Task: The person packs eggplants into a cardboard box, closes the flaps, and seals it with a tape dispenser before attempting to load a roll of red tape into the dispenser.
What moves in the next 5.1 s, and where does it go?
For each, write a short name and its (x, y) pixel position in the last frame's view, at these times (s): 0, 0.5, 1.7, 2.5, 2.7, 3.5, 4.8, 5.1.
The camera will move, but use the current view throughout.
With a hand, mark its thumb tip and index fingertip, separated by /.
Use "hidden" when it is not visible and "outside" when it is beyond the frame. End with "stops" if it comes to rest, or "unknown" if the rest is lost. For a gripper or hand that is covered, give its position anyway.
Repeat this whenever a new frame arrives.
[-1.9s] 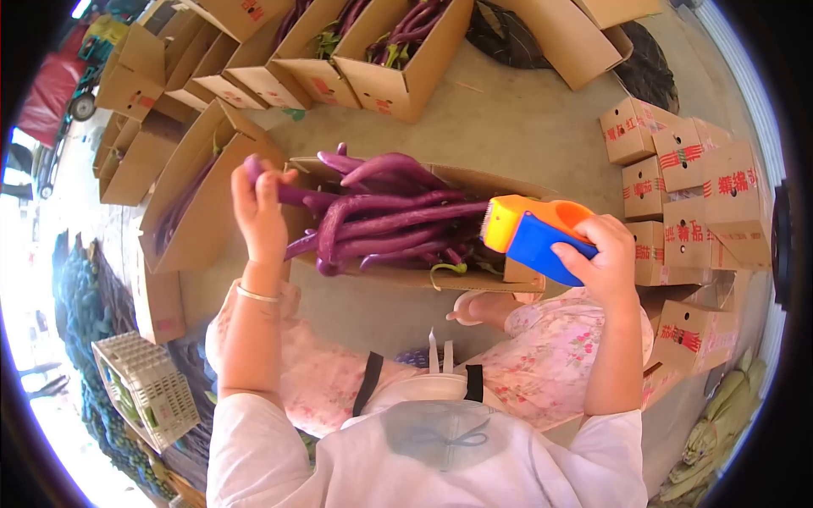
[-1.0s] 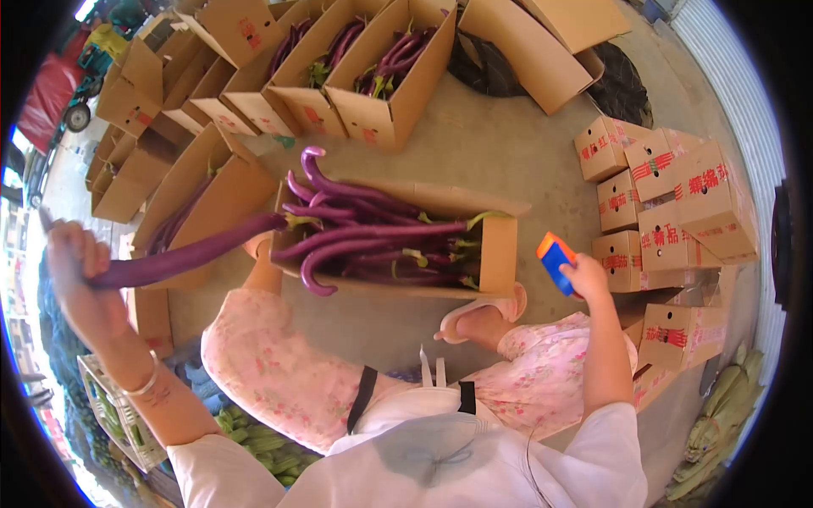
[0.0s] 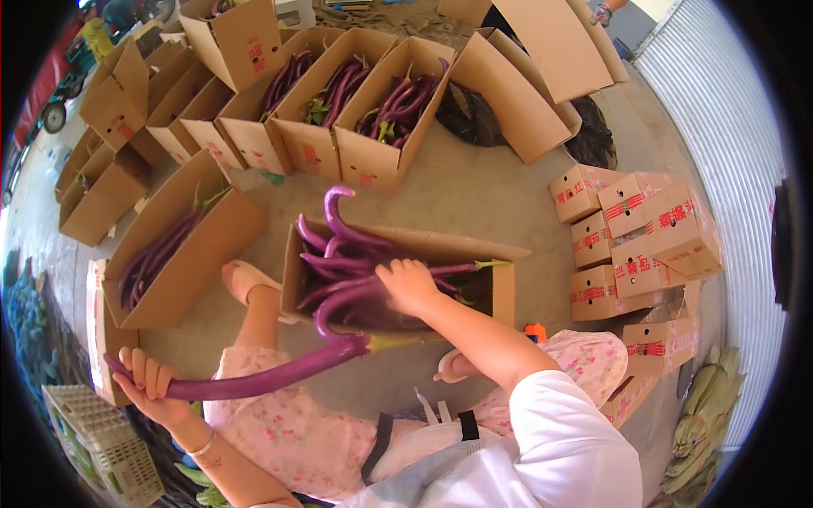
long cardboard box: (400, 282) (400, 282) (400, 282) (400, 282) (400, 282) (400, 282) (402, 297) (396, 305)
long purple eggplant: (254, 382) (260, 403) hidden (252, 395) (259, 397) (365, 306) hidden hidden
curved purple eggplant: (356, 236) (401, 251) (366, 253) (364, 246) (360, 255) hidden hidden hidden
hook-shaped purple eggplant: (356, 293) (388, 288) (382, 300) (394, 273) (401, 277) hidden hidden hidden
left hand: (115, 372)/(127, 371) (121, 396)/(135, 395) unknown
right hand: (392, 302)/(380, 269) (437, 308)/(430, 270) (365, 277)/(364, 256) (388, 270)/(395, 246) (401, 296)/(400, 252) (481, 309)/(467, 261) (487, 315)/(492, 314) (484, 317)/(493, 313)

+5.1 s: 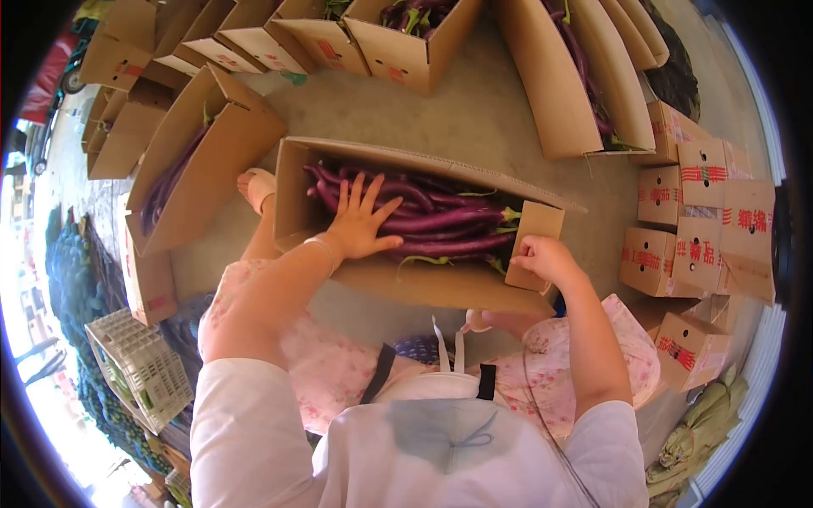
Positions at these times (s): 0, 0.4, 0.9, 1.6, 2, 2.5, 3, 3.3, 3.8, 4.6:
long cardboard box: (417, 226) (415, 215) (415, 215) (415, 215) (415, 215) (415, 215) (415, 215) (415, 215) (415, 215) (431, 215)
left hand: (402, 239)/(398, 195) (370, 182)/(368, 173) (331, 176)/(323, 166) (335, 207)/(337, 226) (351, 258)/(337, 245) (348, 253)/(339, 242) (335, 226)/(338, 216) (360, 223)/(361, 212) (367, 248)/(385, 193) unknown
right hand: (516, 261)/(527, 258) (432, 229)/(431, 192) (418, 199)/(425, 184) (382, 226)/(382, 200) (394, 220)/(395, 194) (388, 215)/(397, 207) (402, 197)/(399, 168) (402, 228)/(398, 186) (416, 258)/(413, 213) (561, 246)/(577, 239)

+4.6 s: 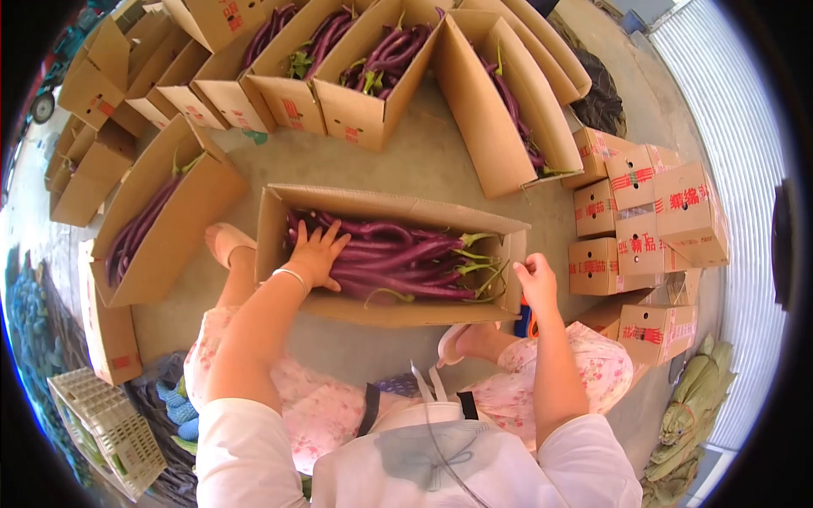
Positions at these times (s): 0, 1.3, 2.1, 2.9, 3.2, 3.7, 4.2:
right hand: (512, 266)/(526, 257) (460, 281)/(470, 277) (483, 269)/(491, 264) (449, 267)/(461, 247) (410, 220)/(421, 195) (398, 267)/(407, 232) (523, 323)/(531, 324)

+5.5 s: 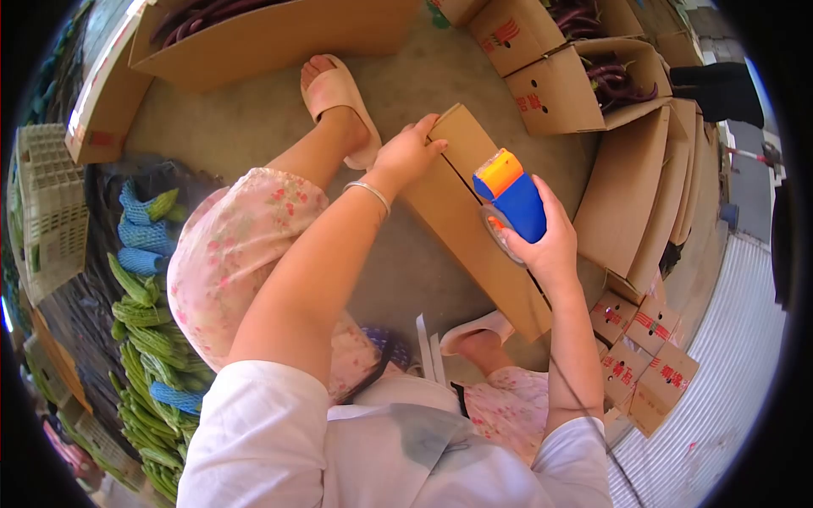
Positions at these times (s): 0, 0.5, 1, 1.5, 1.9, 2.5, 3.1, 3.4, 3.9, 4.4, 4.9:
blue and orange tape dispenser: (511, 203) (513, 213) (528, 231) (528, 247) (521, 253) (514, 244) (511, 213) (488, 190) (489, 184) (564, 319) (564, 345)
long cardboard box: (480, 226) (473, 214) (473, 214) (473, 214) (473, 214) (473, 214) (473, 214) (473, 214) (484, 207) (529, 250) (542, 264)
left hand: (441, 144)/(432, 117) (470, 163)/(477, 148) (487, 210)/(507, 190) (524, 224)/(522, 217) (515, 240)/(508, 234) (501, 213)/(495, 214) (383, 85)/(378, 87) (385, 98)/(383, 100) (460, 121)/(442, 124) (468, 134)/(470, 104) (546, 277)/(563, 256)
right hand: (502, 235)/(536, 179) (505, 240)/(541, 205) (508, 257)/(521, 238) (501, 248)/(511, 227) (494, 255)/(524, 229) (490, 257)/(529, 227) (519, 251)/(528, 197) (498, 232)/(495, 183) (495, 224)/(495, 177) (565, 346)/(570, 317) (564, 364)/(570, 342)

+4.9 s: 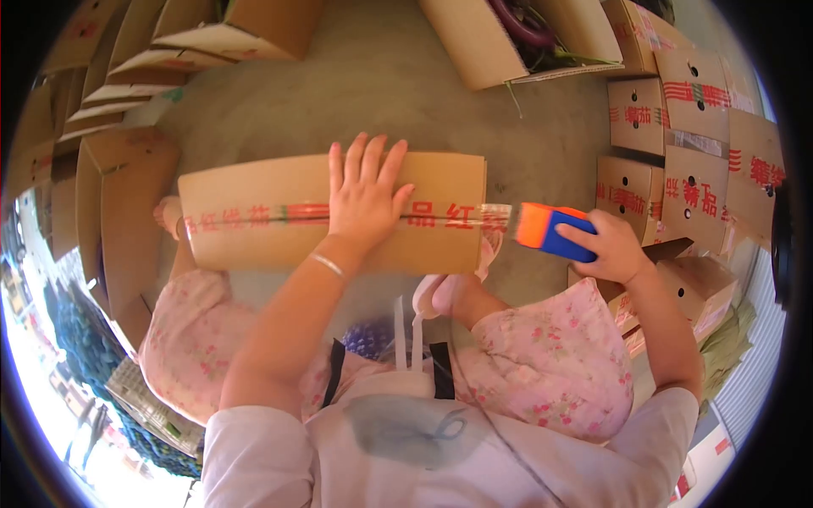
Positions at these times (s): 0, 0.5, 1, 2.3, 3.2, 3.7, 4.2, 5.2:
blue and orange tape dispenser: (555, 231) (520, 225) (495, 171) (472, 246) (434, 208) (456, 234) (430, 228) (434, 220)
long cardboard box: (333, 213) (329, 214) (288, 200) (385, 206) (283, 126) (288, 135) (319, 189) (327, 206)
blue dotted stool: (370, 339) (370, 339) (370, 339) (370, 339) (370, 339) (370, 339) (370, 339) (397, 360)
left hand: (408, 188)/(401, 146) (390, 187)/(387, 144) (257, 192)/(233, 178) (376, 106)/(370, 104) (291, 77)/(277, 49) (314, 108)/(291, 69) (393, 204)/(357, 138) (406, 382)/(390, 349)
right hand: (574, 258)/(552, 228) (525, 224)/(522, 193) (501, 190)/(537, 146) (472, 293)/(483, 230) (435, 247)/(447, 207) (451, 272)/(468, 229) (427, 257)/(439, 211) (443, 249)/(442, 208)

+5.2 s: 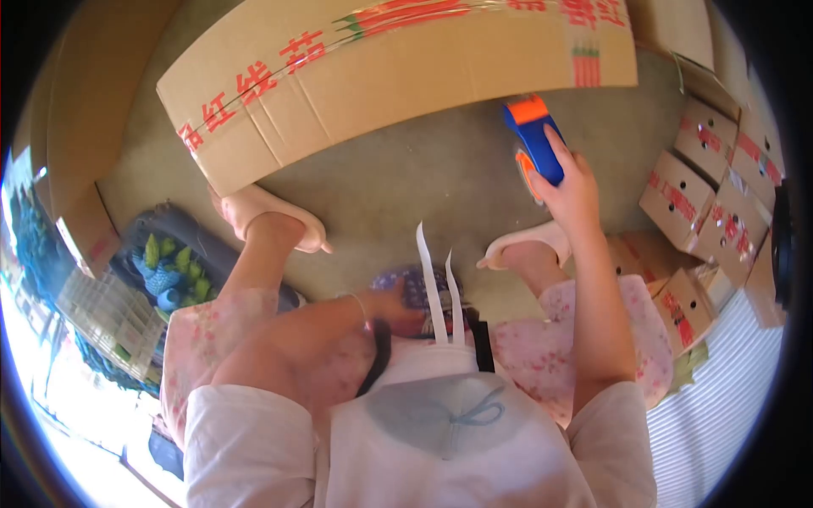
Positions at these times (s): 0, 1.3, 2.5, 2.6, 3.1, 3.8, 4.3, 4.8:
blue and orange tape dispenser: (535, 140) (567, 156) (695, 259) (644, 254) (553, 143) (583, 212) (535, 391) (477, 390)
long cardboard box: (394, 76) (457, 119) (404, 46) (410, 51) (407, 40) (443, 197) (447, 226) (466, 322)
blue dotted stool: (409, 292) (423, 305) stops
left hand: (421, 322)/(401, 276) (365, 129)/(346, 134) (468, 117)/(432, 9) (472, 121)/(436, 11) (412, 3)/outside (423, 285)/(456, 274) (416, 261)/(377, 231) (420, 326)/(434, 320)
right hand: (535, 176)/(549, 130) (561, 178)/(584, 139) (657, 288)/(709, 247) (626, 295)/(674, 262) (562, 130)/(565, 102) (596, 224)/(617, 202) (543, 413)/(600, 389) (489, 405)/(490, 410)

